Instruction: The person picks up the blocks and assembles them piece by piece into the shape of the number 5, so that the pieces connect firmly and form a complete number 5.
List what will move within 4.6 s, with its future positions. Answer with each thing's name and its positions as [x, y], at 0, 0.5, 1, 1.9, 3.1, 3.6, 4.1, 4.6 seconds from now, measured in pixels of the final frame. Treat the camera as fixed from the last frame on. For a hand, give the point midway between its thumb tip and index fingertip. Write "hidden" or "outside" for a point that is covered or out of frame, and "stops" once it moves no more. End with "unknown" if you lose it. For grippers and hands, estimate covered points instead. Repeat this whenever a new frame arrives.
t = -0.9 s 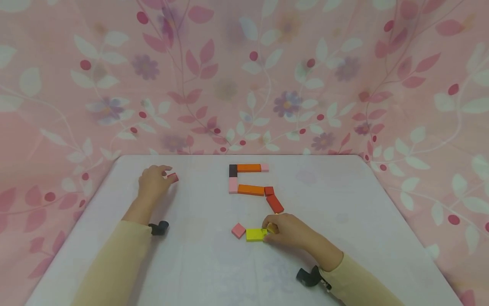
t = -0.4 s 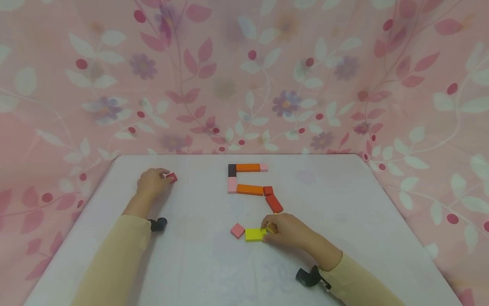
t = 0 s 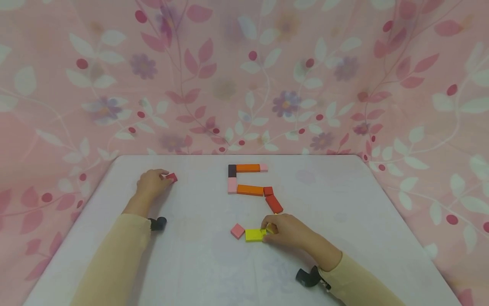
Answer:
small crimson square block: [171, 178] [173, 179] [179, 182] [198, 194] [223, 210] [230, 215] stops
left hand: [167, 177] [169, 180] [176, 184] [196, 195] [222, 214] [228, 218] [230, 220] [230, 221]

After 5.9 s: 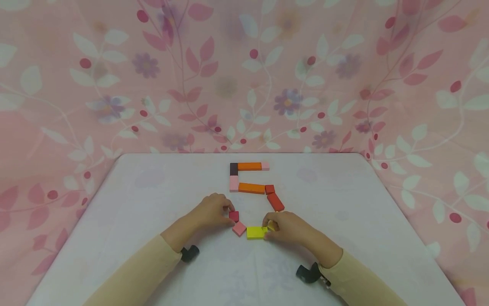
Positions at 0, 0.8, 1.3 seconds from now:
left hand: [232, 220] [214, 206] [192, 197]
right hand: [263, 235] [282, 217] [307, 200]

